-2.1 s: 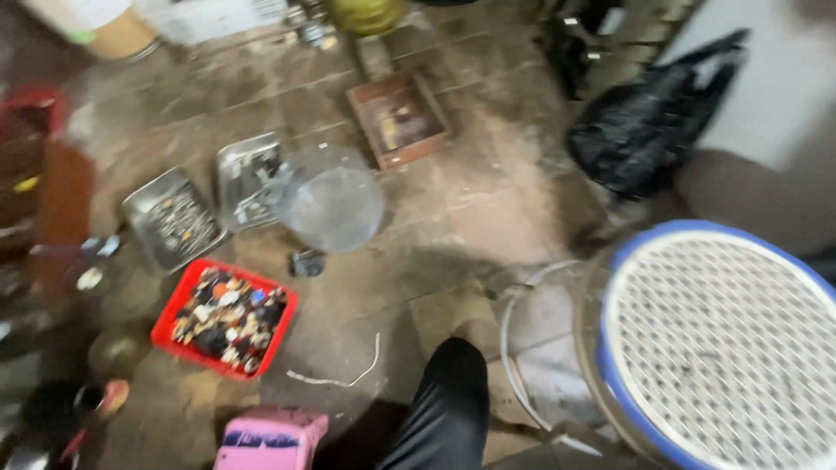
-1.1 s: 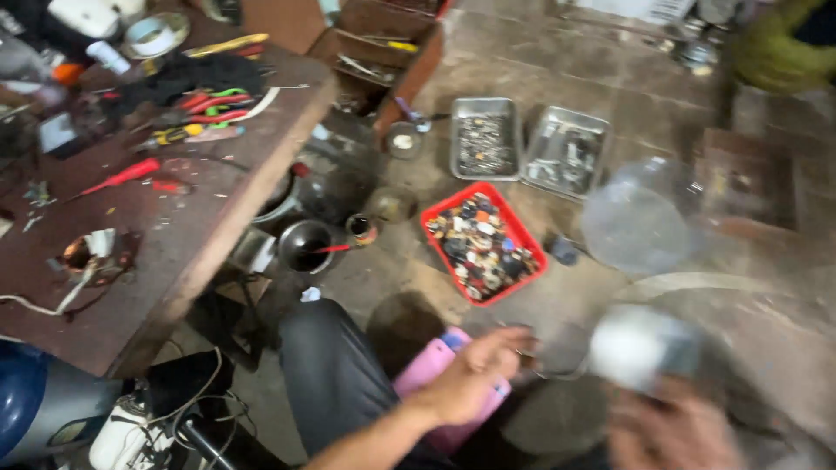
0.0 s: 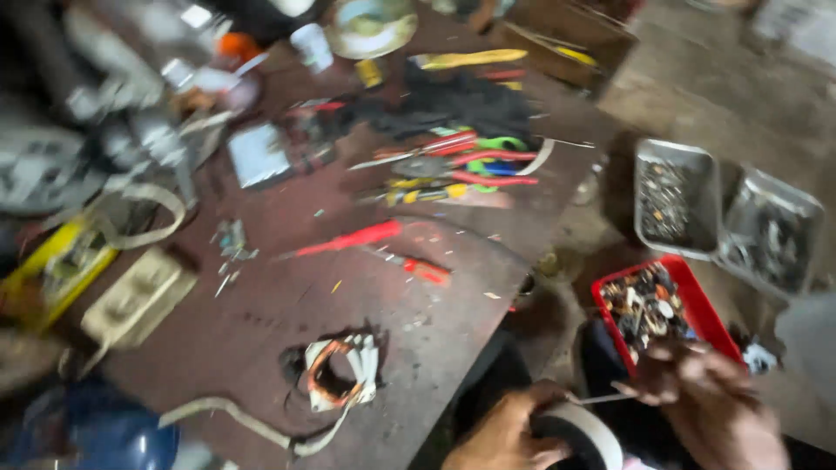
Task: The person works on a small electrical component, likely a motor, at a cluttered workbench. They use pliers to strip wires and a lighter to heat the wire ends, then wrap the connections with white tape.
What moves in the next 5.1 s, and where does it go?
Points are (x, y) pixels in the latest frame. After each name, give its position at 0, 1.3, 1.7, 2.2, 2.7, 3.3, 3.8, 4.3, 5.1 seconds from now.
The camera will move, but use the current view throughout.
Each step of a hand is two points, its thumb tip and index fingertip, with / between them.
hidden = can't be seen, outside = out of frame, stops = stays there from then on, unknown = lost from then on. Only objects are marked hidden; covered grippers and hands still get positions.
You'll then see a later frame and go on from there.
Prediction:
spool of white string: (577, 439) outside (402, 251) (352, 208) (342, 209) (335, 220) stops
left hand: (561, 449)/(577, 403) outside (395, 233)/(378, 211) (328, 203)/(347, 181) (324, 197)/(334, 174) (520, 349)/(516, 337) (466, 377)/(475, 380) (469, 390)/(472, 386) (483, 395)/(484, 392)
right hand: (681, 367)/(651, 348) (821, 62)/(771, 81) (683, 204)/(639, 183) (626, 212)/(589, 190) (570, 220)/(545, 219) (519, 339)/(496, 312) (504, 394)/(498, 385) (514, 399)/(483, 368) (585, 240)/(575, 238)

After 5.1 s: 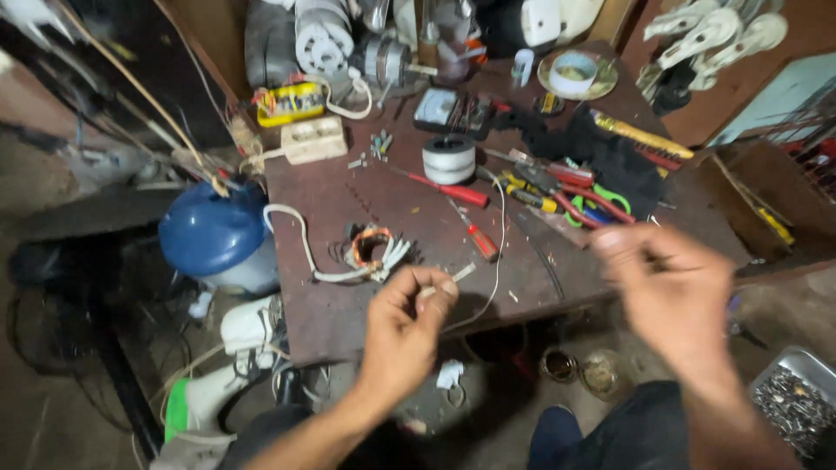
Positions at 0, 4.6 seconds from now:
left hand: (450, 287)/(452, 290) (428, 334)/(429, 332)

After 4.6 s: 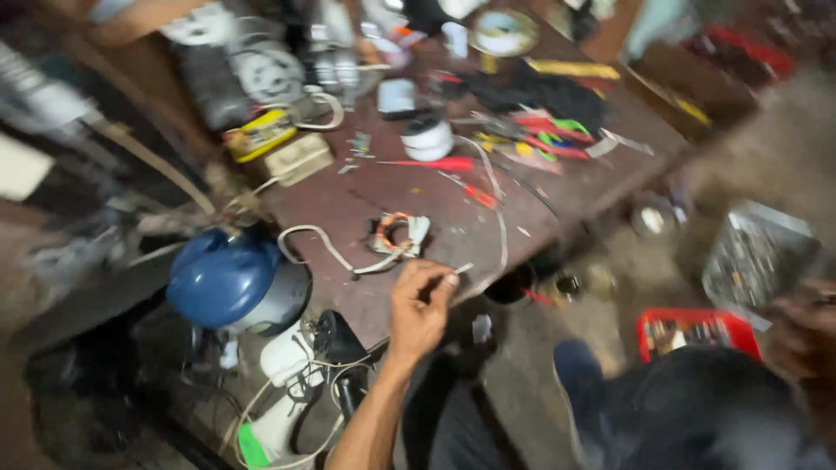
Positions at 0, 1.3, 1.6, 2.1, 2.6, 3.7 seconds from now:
yellow lighter: hidden (522, 254) (505, 271) (530, 254) (522, 242) (523, 196)
left hand: (455, 274)/(456, 272) (471, 241)/(474, 244) (463, 254)/(465, 255) (483, 262)/(484, 267) (477, 254)/(486, 262) (463, 249)/(465, 238)

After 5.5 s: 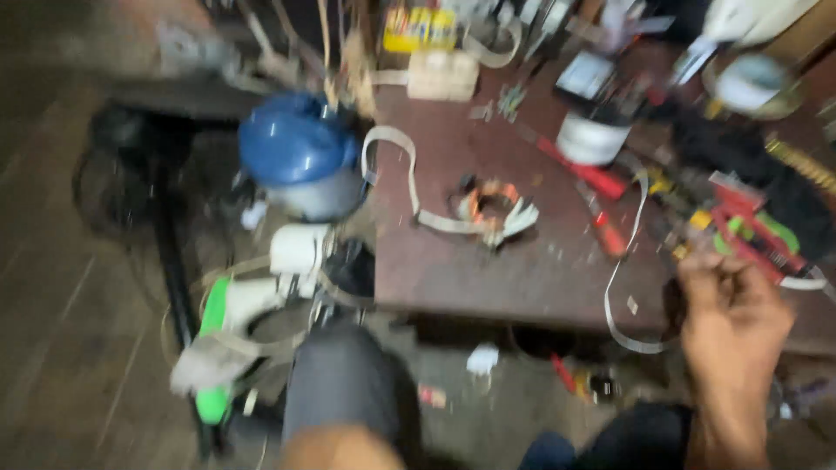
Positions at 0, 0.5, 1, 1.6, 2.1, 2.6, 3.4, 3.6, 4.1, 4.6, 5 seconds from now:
copper-wound motor stator with cord: (495, 209) (495, 209) (495, 209) (495, 209) (509, 203) (518, 215) (525, 230) (528, 229) (531, 231) (537, 228) (535, 225)
right hand: (691, 257)/(697, 261) (656, 258)/(660, 254) (650, 265)/(651, 261) (631, 238)/(636, 226) (622, 243)/(623, 233) (612, 256)/(612, 247) (614, 273)/(610, 267) (610, 279)/(607, 270) (597, 270)/(592, 262) (587, 261)/(586, 255) (567, 252)/(566, 247)

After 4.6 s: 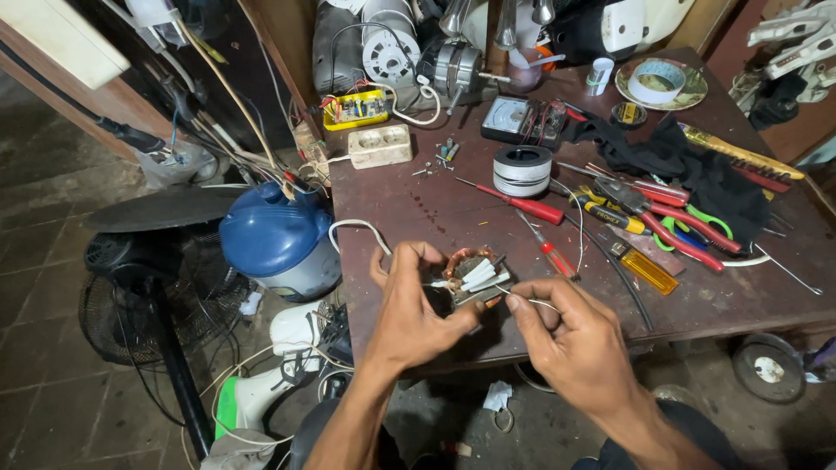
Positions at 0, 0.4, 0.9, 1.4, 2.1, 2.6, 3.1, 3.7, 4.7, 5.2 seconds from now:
copper-wound motor stator with cord: (475, 278) (472, 274) (477, 278) (488, 283) (473, 280) (477, 283) (493, 279) (483, 279) (474, 289) (474, 289)
left hand: (471, 308)/(436, 267) (483, 301)/(445, 278) (477, 312)/(448, 287) (471, 298)/(479, 272) (452, 276)/(439, 257) (459, 270)/(460, 269) (483, 258)/(459, 286) (461, 265)/(473, 267) (422, 234)/(411, 217) (476, 239)/(464, 237)
right hand: (516, 306)/(516, 298) (509, 293)/(510, 286) (505, 304)/(521, 279) (498, 303)/(519, 281) (499, 309)/(515, 269) (495, 303)/(512, 273) (504, 303)/(515, 269) (497, 307)/(512, 274) (508, 317)/(518, 289) (582, 292)/(569, 276)

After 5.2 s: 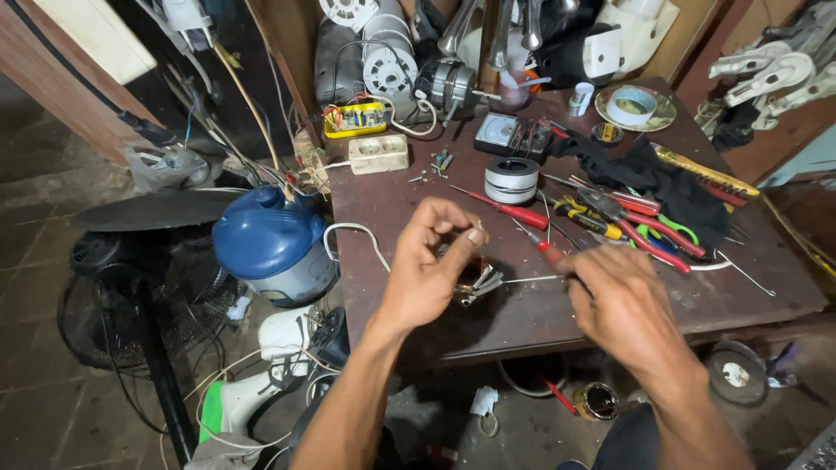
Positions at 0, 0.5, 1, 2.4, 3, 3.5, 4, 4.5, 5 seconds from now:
spool of white string: (511, 180) (511, 180) (511, 180) (495, 168) (442, 180) stops
left hand: (476, 231)/(466, 229) (468, 227)/(459, 219) (563, 289)/(568, 277) (475, 270)/(473, 257) (488, 234)/(480, 226) (503, 243)/(499, 229) (461, 240)/(468, 250) (477, 282)/(496, 269) (470, 270)/(476, 263)
right hand: (569, 287)/(558, 271) (584, 240)/(567, 239) (569, 263)/(565, 252) (502, 195)/(499, 171) (523, 228)/(515, 212) (505, 273)/(503, 267) (521, 284)/(517, 267) (514, 280)/(513, 270) (515, 287)/(514, 275)

